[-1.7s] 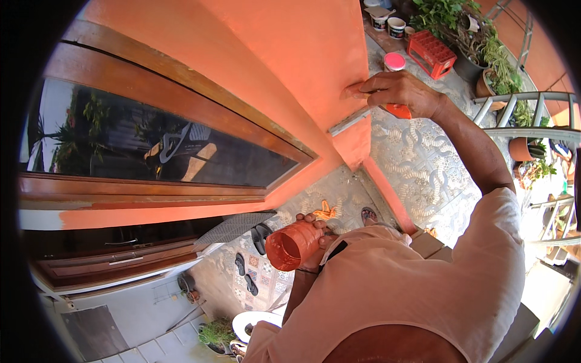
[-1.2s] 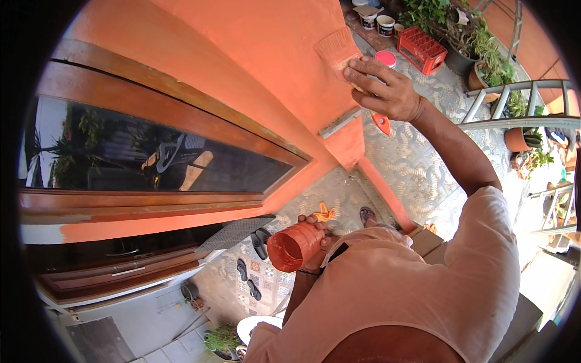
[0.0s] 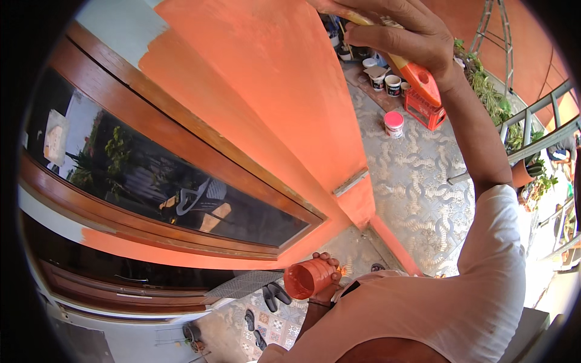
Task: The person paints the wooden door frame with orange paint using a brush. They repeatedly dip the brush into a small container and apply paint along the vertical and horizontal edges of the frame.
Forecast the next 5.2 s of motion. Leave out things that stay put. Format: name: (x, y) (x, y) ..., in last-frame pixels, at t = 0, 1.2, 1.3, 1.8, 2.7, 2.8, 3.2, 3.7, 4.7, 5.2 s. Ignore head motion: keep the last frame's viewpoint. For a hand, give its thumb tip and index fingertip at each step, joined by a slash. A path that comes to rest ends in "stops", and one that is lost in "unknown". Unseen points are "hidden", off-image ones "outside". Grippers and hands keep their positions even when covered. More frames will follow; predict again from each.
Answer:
paintbrush with orange-tipped handle: (374, 33) outside outside outside outside outside outside outside (383, 137) (376, 142)
right hand: (353, 38)/(353, 33) outside outside outside outside outside outside outside (384, 145)/(383, 141) outside

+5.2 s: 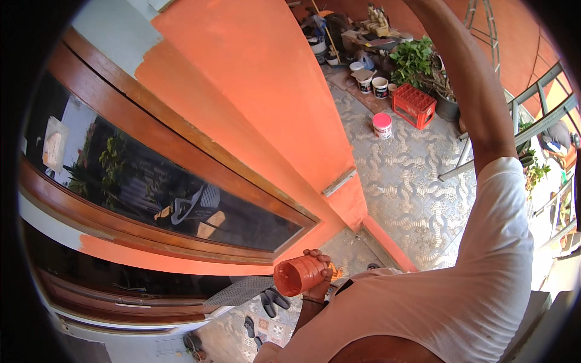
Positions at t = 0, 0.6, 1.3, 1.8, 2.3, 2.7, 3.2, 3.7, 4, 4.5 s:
paintbrush with orange-tipped handle: (357, 145) (352, 150) (369, 115) (368, 115) (380, 120) (354, 111) (380, 108) (359, 178) (379, 159) (369, 64)
orange plastic paint cup: (299, 275) (299, 282) (301, 288) (294, 292) (294, 294) (293, 290) (294, 292) (293, 294) (294, 293) (289, 280)
left hand: (292, 265)/(304, 252) (294, 272)/(305, 260) (297, 274)/(306, 263) (290, 279)/(300, 267) (289, 280)/(298, 270) (288, 278)/(297, 267) (288, 280)/(297, 268) (290, 280)/(297, 269) (289, 280)/(298, 269) (281, 272)/(294, 261)
right hand: outside (358, 159)/(356, 157) (365, 119)/(371, 119) (369, 120)/(375, 116) (386, 113)/(381, 114) (362, 99)/(360, 105) (391, 101)/(387, 104) (359, 171)/(364, 171) (374, 158)/(378, 160) (362, 66)/(376, 65)

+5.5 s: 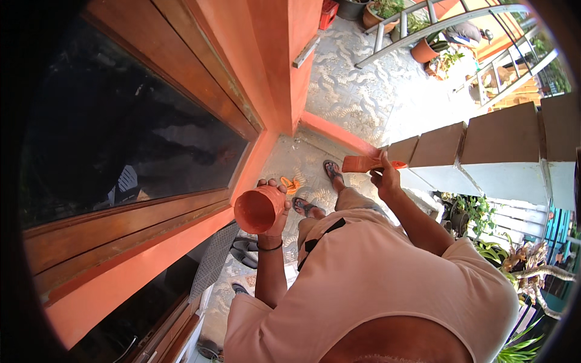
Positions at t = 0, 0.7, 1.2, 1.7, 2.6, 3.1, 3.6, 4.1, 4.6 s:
paintbrush with orange-tipped handle: (374, 163) (382, 180) (403, 197) (397, 200) (382, 174) (384, 175) (361, 161) (337, 156) (311, 158)
orange plastic paint cup: (260, 209) (290, 199) (344, 201) (358, 188) (333, 195) (333, 195) (320, 205) (298, 208) (271, 217)
left hand: (245, 203)/(262, 181) (288, 186)/(307, 171) (337, 189)/(355, 176) (344, 186)/(365, 172) (326, 188)/(343, 175) (321, 193)/(337, 176) (304, 210)/(315, 188) (275, 215)/(287, 194) (254, 231)/(255, 209)
right hand: (385, 152)/(374, 161) (385, 176)/(381, 176) (396, 194)/(396, 194) (389, 202)/(393, 203) (373, 173)/(374, 179) (378, 175)/(378, 181) (371, 147)/(366, 152) (352, 150)/(348, 154) (316, 170)/(314, 173)

